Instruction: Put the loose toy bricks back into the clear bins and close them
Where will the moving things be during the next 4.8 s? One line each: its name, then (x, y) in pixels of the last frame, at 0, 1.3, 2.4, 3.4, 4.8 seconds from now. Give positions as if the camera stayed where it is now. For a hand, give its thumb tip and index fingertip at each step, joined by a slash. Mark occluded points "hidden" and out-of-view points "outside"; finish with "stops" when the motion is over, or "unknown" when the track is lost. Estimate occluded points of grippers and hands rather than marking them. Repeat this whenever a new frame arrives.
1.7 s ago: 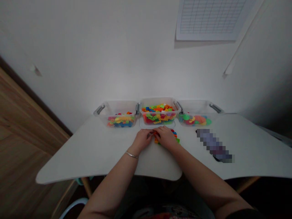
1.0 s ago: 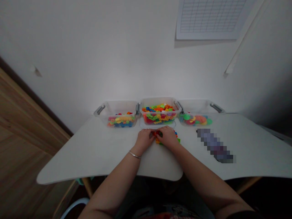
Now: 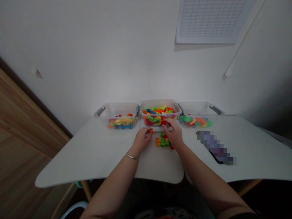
small orange brick: (151, 131) (151, 132) (161, 124) hidden hidden
long yellow-orange brick: (157, 142) (157, 142) (157, 142) (157, 141) (154, 133)
left hand: (150, 134)/(152, 129) (153, 133)/(151, 130) (151, 134)/(154, 132) (156, 145)/(158, 137) (154, 137)/(154, 130)
right hand: (164, 124)/(163, 120) (162, 117)/(160, 116) (160, 126)/(162, 124) (165, 103)/(164, 101) (157, 136)/(156, 136)

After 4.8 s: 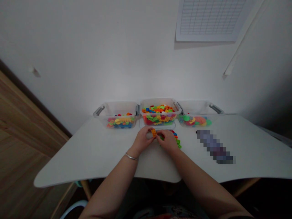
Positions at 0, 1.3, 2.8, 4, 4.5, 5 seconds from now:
long yellow-orange brick: (154, 133) (160, 102) (159, 106) (159, 106) (159, 106) hidden
lime green brick: (162, 142) (162, 142) (161, 141) (160, 138) (166, 103) (163, 100)
left hand: (154, 136)/(153, 130) (152, 138)/(155, 137) (151, 137)/(153, 136) stops
right hand: (157, 136)/(155, 135) (163, 105)/(164, 102) (162, 145)/(161, 141) (160, 140)/(158, 137) (163, 104)/(165, 102) (162, 102)/(164, 102)

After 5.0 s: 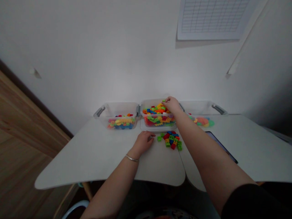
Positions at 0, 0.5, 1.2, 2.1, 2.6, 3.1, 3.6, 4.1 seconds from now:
small lime green brick: (159, 139) (159, 139) (160, 140) (168, 118) (160, 97) (161, 104) hidden hidden
right hand: (163, 103)/(165, 103) (163, 101)/(163, 100) (159, 142)/(158, 139) (168, 120)/(166, 114) (159, 100)/(160, 97) (158, 104)/(159, 104) (168, 111)/(167, 106) (161, 139)/(161, 135)

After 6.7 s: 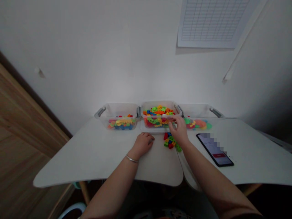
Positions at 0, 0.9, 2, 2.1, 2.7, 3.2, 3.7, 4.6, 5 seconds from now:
long red brick: (166, 136) (161, 139) (160, 141) (159, 140) (165, 131) (169, 103) (169, 109) stops
left hand: (151, 143)/(154, 140) (152, 142)/(154, 139) (158, 144)/(157, 141) (156, 143)/(156, 140) (153, 140)/(157, 135) (152, 141)/(156, 141) stops
right hand: (170, 123)/(168, 119) (163, 143)/(159, 139) (161, 143)/(160, 142) (161, 142)/(160, 140) (167, 133)/(166, 129) (168, 104)/(170, 103) (170, 105)/(170, 105) (164, 141)/(164, 136) (163, 141)/(161, 139)

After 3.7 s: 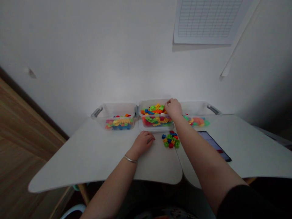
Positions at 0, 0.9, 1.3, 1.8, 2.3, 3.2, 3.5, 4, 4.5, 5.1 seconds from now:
small blue brick: (163, 136) (163, 136) (161, 138) (157, 139) (153, 136) (150, 111) (149, 112) hidden hidden hidden
left hand: (152, 141)/(155, 141) (151, 141)/(154, 139) (152, 141)/(155, 139) (156, 140)/(156, 139) (153, 138)/(154, 134) (150, 113)/(149, 110) (151, 113)/(150, 111) (160, 136)/(161, 133) (164, 146)/(167, 142) (158, 142)/(159, 140)
right hand: (167, 104)/(167, 103) (163, 139)/(163, 135) (161, 140)/(159, 138) (157, 140)/(155, 139) (164, 143)/(163, 137) (164, 143)/(162, 140) (165, 143)/(162, 139) (166, 142)/(165, 134) (167, 144)/(167, 133) (167, 143)/(166, 131)

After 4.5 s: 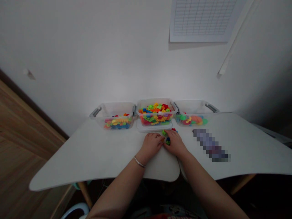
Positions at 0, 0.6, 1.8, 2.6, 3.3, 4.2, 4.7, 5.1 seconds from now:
small yellow brick: (160, 139) (157, 139) (153, 130) (145, 109) hidden hidden hidden hidden
square lime green brick: (164, 133) (164, 133) (164, 133) (164, 133) hidden (152, 135) (152, 127) (143, 103)
left hand: (161, 144)/(164, 140) (156, 140)/(157, 138) (152, 133)/(153, 127) (145, 108)/(144, 104) (161, 138)/(166, 134) (150, 136)/(154, 132) (152, 130)/(153, 126) (144, 106)/(142, 101)
right hand: (165, 142)/(164, 131) (164, 142)/(164, 130) (166, 137)/(167, 130) (167, 134)/(166, 131) (174, 128)/(170, 129) (172, 131)/(169, 132) (170, 136)/(167, 136) (170, 136)/(168, 135)

